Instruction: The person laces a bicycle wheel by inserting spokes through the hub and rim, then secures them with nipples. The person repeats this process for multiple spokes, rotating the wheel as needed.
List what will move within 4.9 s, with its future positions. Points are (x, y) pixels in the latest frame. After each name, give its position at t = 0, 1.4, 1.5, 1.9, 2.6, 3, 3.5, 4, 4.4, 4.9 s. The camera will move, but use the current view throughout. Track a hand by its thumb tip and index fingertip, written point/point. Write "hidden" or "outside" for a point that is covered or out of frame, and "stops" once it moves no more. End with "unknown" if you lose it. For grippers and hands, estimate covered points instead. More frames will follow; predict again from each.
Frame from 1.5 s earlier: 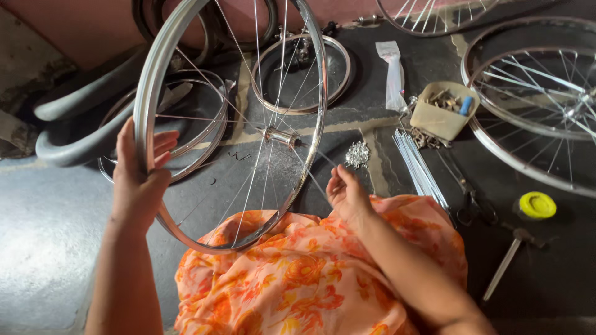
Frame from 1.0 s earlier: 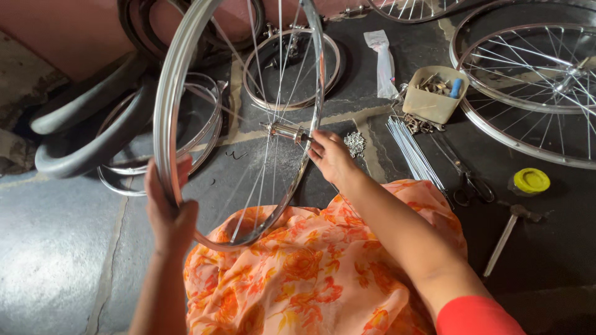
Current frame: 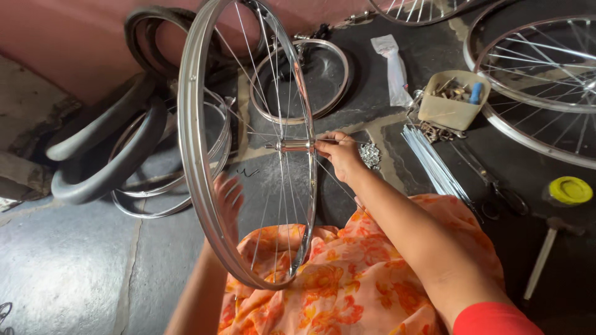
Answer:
partly laced silver bicycle wheel: (265, 141) (265, 150) (266, 148) (263, 150) (259, 146) (268, 145) (270, 141) (272, 135) (276, 127) (277, 129)
thin steel spoke: (337, 182) (337, 189) (338, 189) (338, 192) (339, 192) (341, 188) (340, 187) (338, 187) (372, 177) (363, 195)
left hand: (225, 194)/(223, 176) (244, 43)/(222, 50) (257, 44)/(222, 38) (240, 39)/(249, 35) (172, 85)/(199, 89) (205, 134)/(176, 83) (194, 109)/(172, 65) (199, 88)/(181, 44) (210, 65)/(198, 23) (217, 59)/(208, 18)
right hand: (318, 143)/(321, 138) (316, 152)/(314, 144) (316, 152)/(314, 144) (313, 154)/(312, 145) (313, 153)/(309, 129) (309, 144)/(301, 138) (311, 136)/(305, 135) (319, 171)/(310, 155) (322, 153)/(312, 149) (329, 161)/(328, 160)

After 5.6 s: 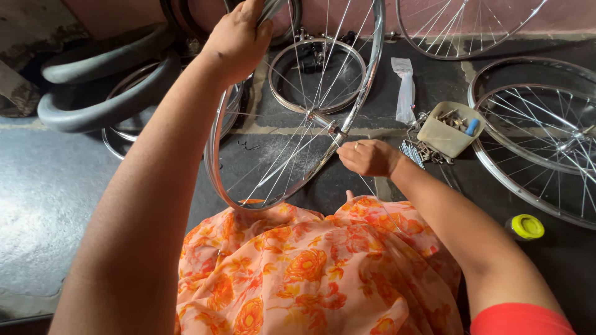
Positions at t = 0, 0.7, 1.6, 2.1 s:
thin steel spoke: (365, 182) (348, 175) hidden hidden
left hand: (266, 24)/(263, 1) (263, 27)/(260, 5) (281, 25)/outside (272, 28)/outside
right hand: (349, 160)/(344, 155) (346, 172)/(350, 171) (324, 147)/(322, 151) (327, 135)/(323, 132)

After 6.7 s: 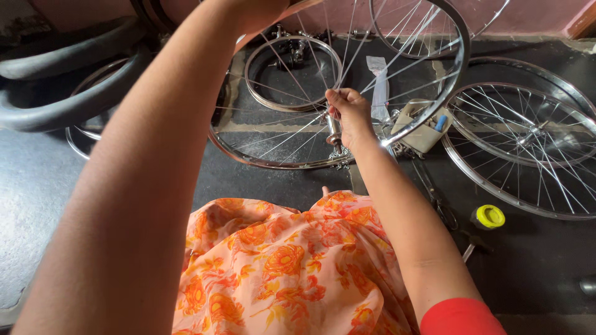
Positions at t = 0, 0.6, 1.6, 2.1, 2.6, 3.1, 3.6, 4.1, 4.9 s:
right hand: (328, 92)/(332, 95) (331, 98)/(340, 101) (326, 92)/(331, 97) (327, 93)/(332, 97) (328, 93)/(334, 100) (326, 92)/(331, 97) (326, 94)/(332, 99) (341, 88)/(343, 99) (346, 81)/(349, 98)

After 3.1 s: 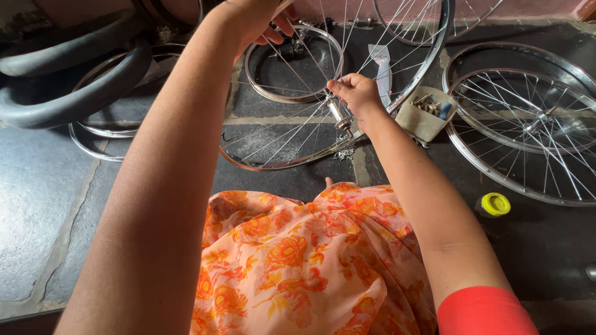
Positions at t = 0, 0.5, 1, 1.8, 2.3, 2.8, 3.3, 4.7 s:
partly laced silver bicycle wheel: (333, 81) (333, 82) (331, 82) (334, 81) (337, 81) (337, 79) (334, 79) (320, 87)
right hand: (328, 81)/(333, 86) (328, 83)/(334, 88) (342, 77)/(345, 88) (348, 69)/(351, 87) (350, 70)/(354, 89) (342, 77)/(347, 92) (339, 89)/(344, 94) (350, 101)/(346, 99)

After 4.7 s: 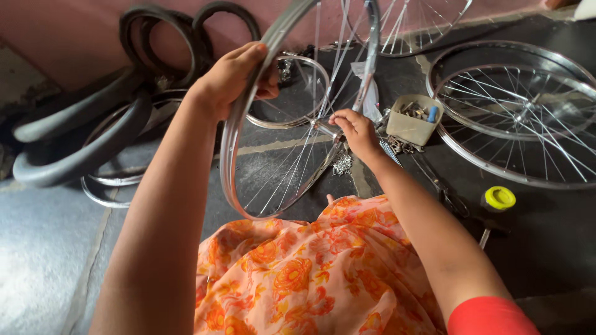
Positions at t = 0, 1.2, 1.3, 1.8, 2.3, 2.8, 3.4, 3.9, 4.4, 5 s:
partly laced silver bicycle wheel: (305, 112) (294, 114) (296, 116) (294, 107) (285, 102) (287, 104) (286, 126) (278, 134) (259, 140) (267, 134)
left hand: (260, 43)/(275, 61) (238, 60)/(262, 83) (237, 60)/(258, 82) (219, 68)/(238, 95) (206, 66)/(228, 93) (210, 73)/(234, 99) (255, 105)/(275, 120) (275, 143)/(289, 147) (277, 158)/(291, 144) (292, 151)/(297, 152)
right hand: (337, 120)/(333, 118) (311, 116)/(310, 110) (329, 119)/(329, 110) (347, 173)/(346, 171) (345, 171)/(344, 175) (345, 166)/(344, 171) (335, 187)/(330, 195) (290, 251)/(291, 249) (302, 243)/(303, 246) (309, 247)/(308, 246)

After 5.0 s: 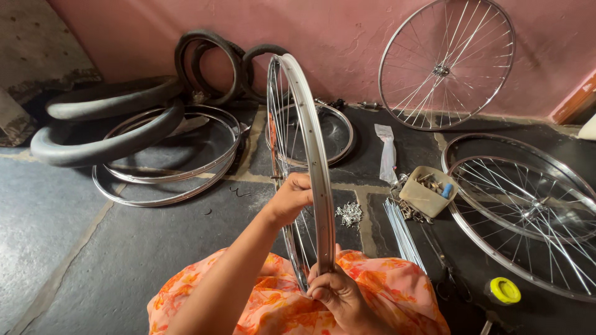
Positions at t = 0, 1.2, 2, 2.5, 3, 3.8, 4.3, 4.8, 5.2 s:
partly laced silver bicycle wheel: (300, 172) (292, 176) (290, 174) (288, 174) (287, 175) (277, 178) (280, 177) stops
left hand: (320, 194)/(324, 197) (312, 194)/(320, 191) (307, 193)/(317, 188) (306, 193)/(315, 191) (304, 194)/(313, 190) (290, 206)/(300, 193) (306, 201)/(314, 191) (305, 199)/(315, 193) (305, 203)/(310, 202)
right hand: (315, 295)/(312, 294) (315, 198)/(315, 190) (312, 200)/(313, 191) (310, 203)/(307, 193) (309, 204)/(308, 193) (298, 219)/(291, 205) (307, 212)/(301, 202) (311, 219)/(310, 198) (331, 272)/(330, 255)

